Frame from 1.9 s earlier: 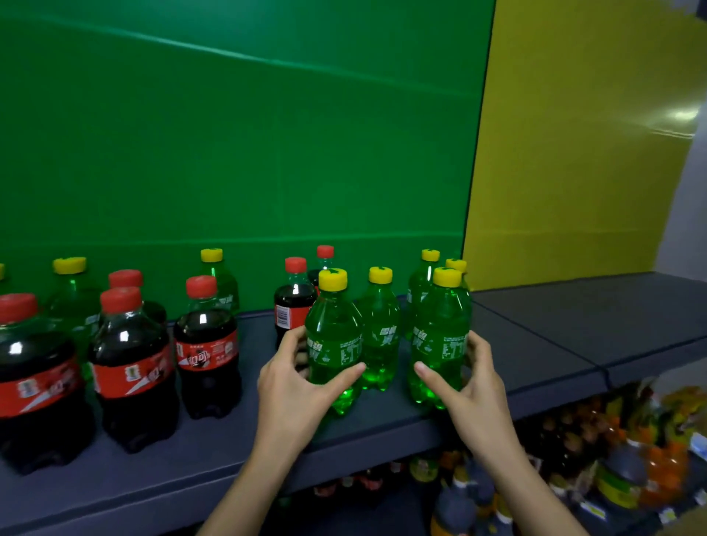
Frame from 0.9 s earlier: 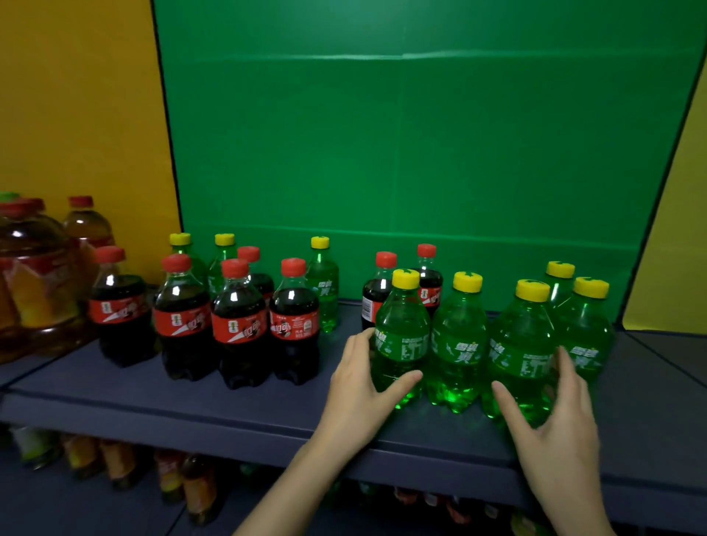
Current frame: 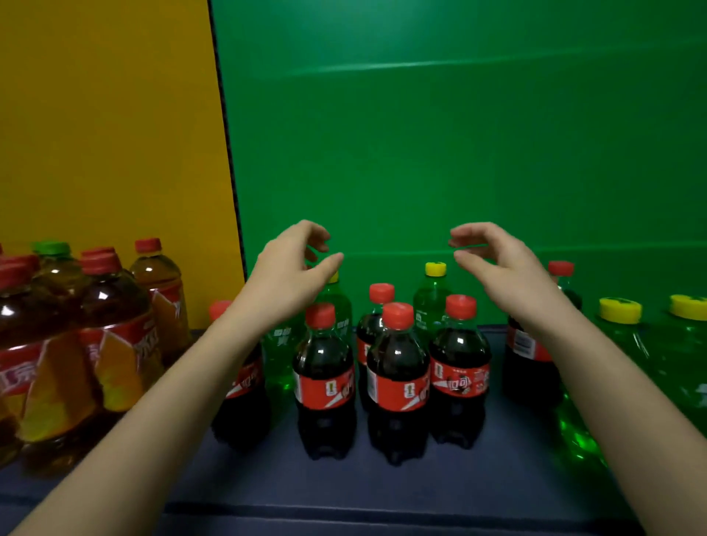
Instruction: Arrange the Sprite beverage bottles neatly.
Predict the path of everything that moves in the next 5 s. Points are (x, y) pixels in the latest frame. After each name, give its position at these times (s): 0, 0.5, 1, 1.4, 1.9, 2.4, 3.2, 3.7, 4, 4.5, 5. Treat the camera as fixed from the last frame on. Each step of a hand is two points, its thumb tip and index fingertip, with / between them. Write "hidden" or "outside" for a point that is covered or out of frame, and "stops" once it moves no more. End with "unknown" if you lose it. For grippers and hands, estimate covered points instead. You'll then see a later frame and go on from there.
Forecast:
green Sprite bottle with yellow cap: (333, 312) (333, 312) (336, 304) (371, 215) (669, 183) outside outside outside stops
green Sprite bottle with yellow cap: (432, 307) (432, 307) (435, 302) (473, 220) outside outside outside outside stops
small cola bottle with red cap: (562, 297) (562, 297) (562, 297) (562, 297) (562, 297) (562, 297) (562, 297) (562, 297) (562, 297) (555, 296) (495, 223)
left hand: (344, 248)/(332, 234) (354, 305)/(330, 276) (352, 319)/(333, 277) (394, 217)/(364, 173) outside/(644, 101) outside outside/(705, 305) (562, 257)/(529, 264) (431, 219)/(419, 220) (337, 209)/(325, 217) (306, 300)/(262, 286)
right hand: (451, 251)/(444, 232) (415, 302)/(428, 283) (413, 315)/(425, 292) (442, 226)/(478, 189) outside outside outside (623, 239)/(614, 226) (566, 297)/(565, 284) (550, 325)/(538, 304) (493, 229)/(492, 207)

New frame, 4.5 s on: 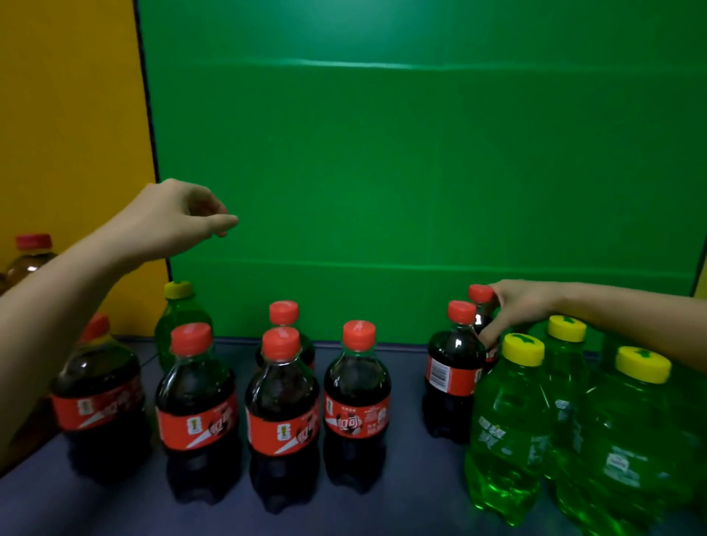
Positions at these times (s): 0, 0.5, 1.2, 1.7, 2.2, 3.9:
green Sprite bottle with yellow cap: (182, 320) (182, 320) (158, 324) (141, 235) (159, 185) (530, 307)
small cola bottle with red cap: (483, 323) (420, 241) (251, 258) (214, 332) (220, 335) (220, 335)
left hand: (242, 215)/(231, 224) (207, 315)/(164, 295) (185, 325)/(164, 313) (172, 227)/(137, 223) (190, 183)/(187, 177) (508, 319)/(505, 326)
right hand: (474, 354)/(469, 329) (417, 248)/(420, 223) (238, 259)/(253, 233) (220, 334)/(219, 317) (267, 259)/(272, 250) outside

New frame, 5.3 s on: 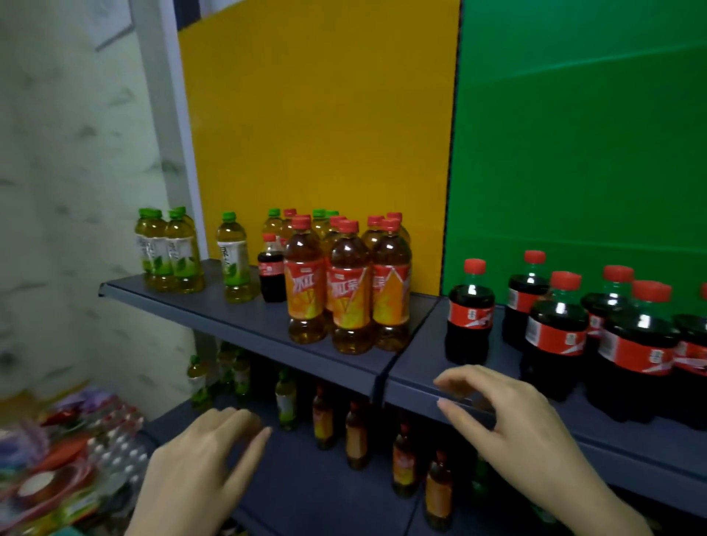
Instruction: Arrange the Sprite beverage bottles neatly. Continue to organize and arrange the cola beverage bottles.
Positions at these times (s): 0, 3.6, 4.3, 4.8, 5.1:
green tea bottle with green cap: (319, 224) hidden (194, 215) (197, 221) (200, 223)
green tea bottle with green cap: (331, 219) hidden (214, 214) (230, 239) (226, 240)

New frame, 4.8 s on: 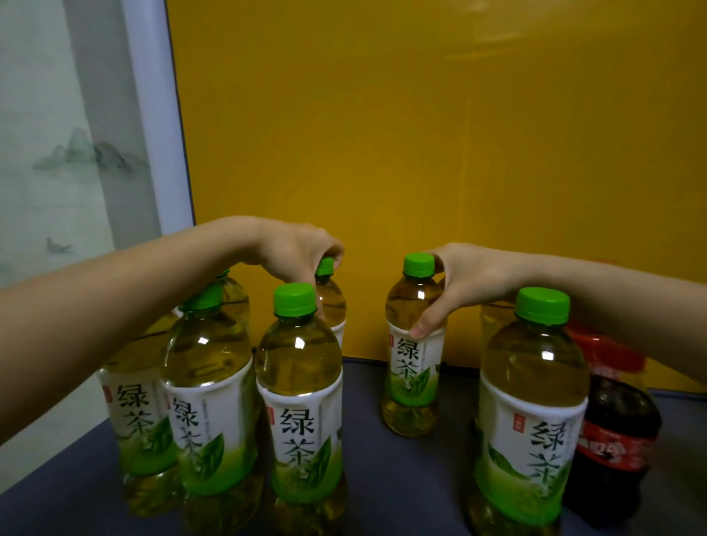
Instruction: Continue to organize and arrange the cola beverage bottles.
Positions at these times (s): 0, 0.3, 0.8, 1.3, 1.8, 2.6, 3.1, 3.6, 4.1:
green tea bottle with green cap: (329, 309) (323, 310) (314, 317) (314, 317) (314, 317) hidden hidden hidden hidden
green tea bottle with green cap: (414, 345) (405, 349) (404, 355) (404, 355) (404, 355) hidden hidden hidden hidden
left hand: (325, 322)/(330, 278) (314, 309)/(322, 283) (320, 246)/(321, 243) (414, 304)/(392, 314) outside unknown
right hand: (408, 332)/(404, 300) (404, 337)/(391, 305) (442, 268)/(427, 263) (651, 351)/(669, 308) (563, 460)/(604, 412) unknown

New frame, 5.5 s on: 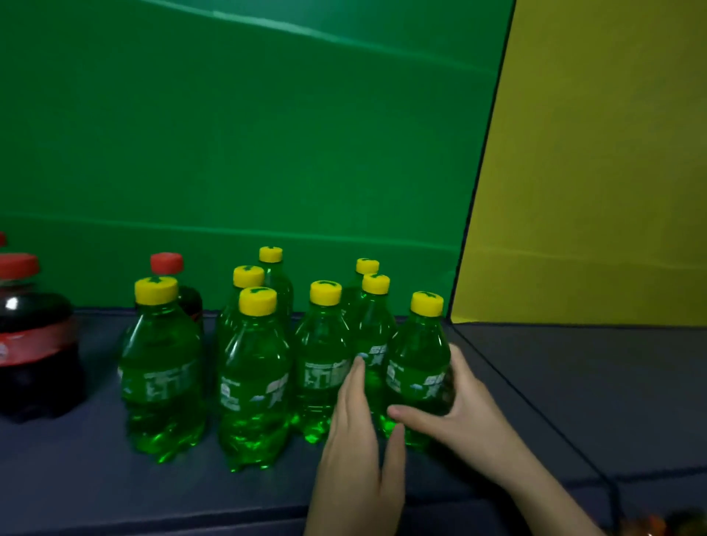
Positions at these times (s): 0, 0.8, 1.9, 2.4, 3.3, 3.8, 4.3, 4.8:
green Sprite bottle with yellow cap: (323, 360) (323, 360) (323, 360) (323, 360) (318, 354) (393, 362) (439, 354) (441, 348)
green Sprite bottle with yellow cap: (358, 290) (358, 290) (358, 290) (358, 290) (370, 334) (469, 351) (495, 347) (489, 346)
green Sprite bottle with yellow cap: (372, 337) (382, 336) (426, 324) (426, 297) stops
green Sprite bottle with yellow cap: (419, 368) (476, 344) (464, 323) (480, 301) stops
left hand: (403, 417)/(359, 348) (402, 369)/(357, 335) (447, 354)/(399, 322) (349, 415)/(324, 376) (346, 378)/(279, 343) (418, 404)/(374, 362) (463, 385)/(416, 352) (454, 387)/(420, 347)
right hand: (384, 416)/(408, 338) (455, 380)/(462, 332) (451, 358)/(467, 313) (395, 347)/(396, 303) (345, 365)/(381, 327) (439, 380)/(468, 340) (470, 374)/(495, 341) (482, 384)/(494, 338)

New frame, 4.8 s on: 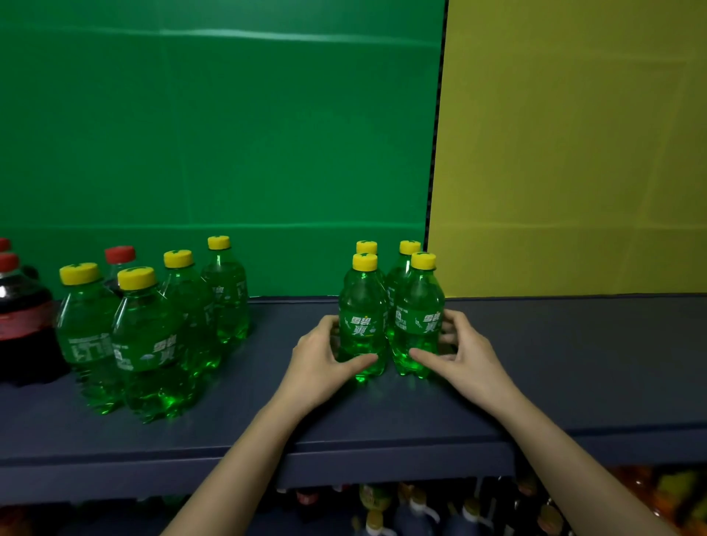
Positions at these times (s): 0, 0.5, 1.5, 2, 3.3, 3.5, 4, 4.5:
green Sprite bottle with yellow cap: (88, 338) (88, 338) (88, 338) (88, 338) (88, 338) (88, 338) (109, 333) (119, 340)
green Sprite bottle with yellow cap: (190, 308) (190, 308) (177, 311) (217, 307) (240, 293) stops
green Sprite bottle with yellow cap: (149, 344) (149, 344) (149, 344) (149, 344) (149, 344) (149, 344) (169, 343) (276, 318)
green Sprite bottle with yellow cap: (225, 290) (225, 290) (219, 284) (274, 286) (296, 292) stops
left hand: (377, 353)/(353, 319) (361, 361)/(338, 332) (209, 353)/(174, 312) (242, 334)/(212, 308) (242, 342)/(239, 317) (108, 385)/(108, 380) (67, 379)/(32, 340) (110, 358)/(52, 327)
right hand: (408, 351)/(430, 308) (417, 336)/(437, 304) (217, 316)/(242, 285) (270, 313)/(307, 279) (285, 335)/(330, 292) (214, 371)/(255, 300) (48, 406)/(97, 335) (164, 367)/(216, 311)

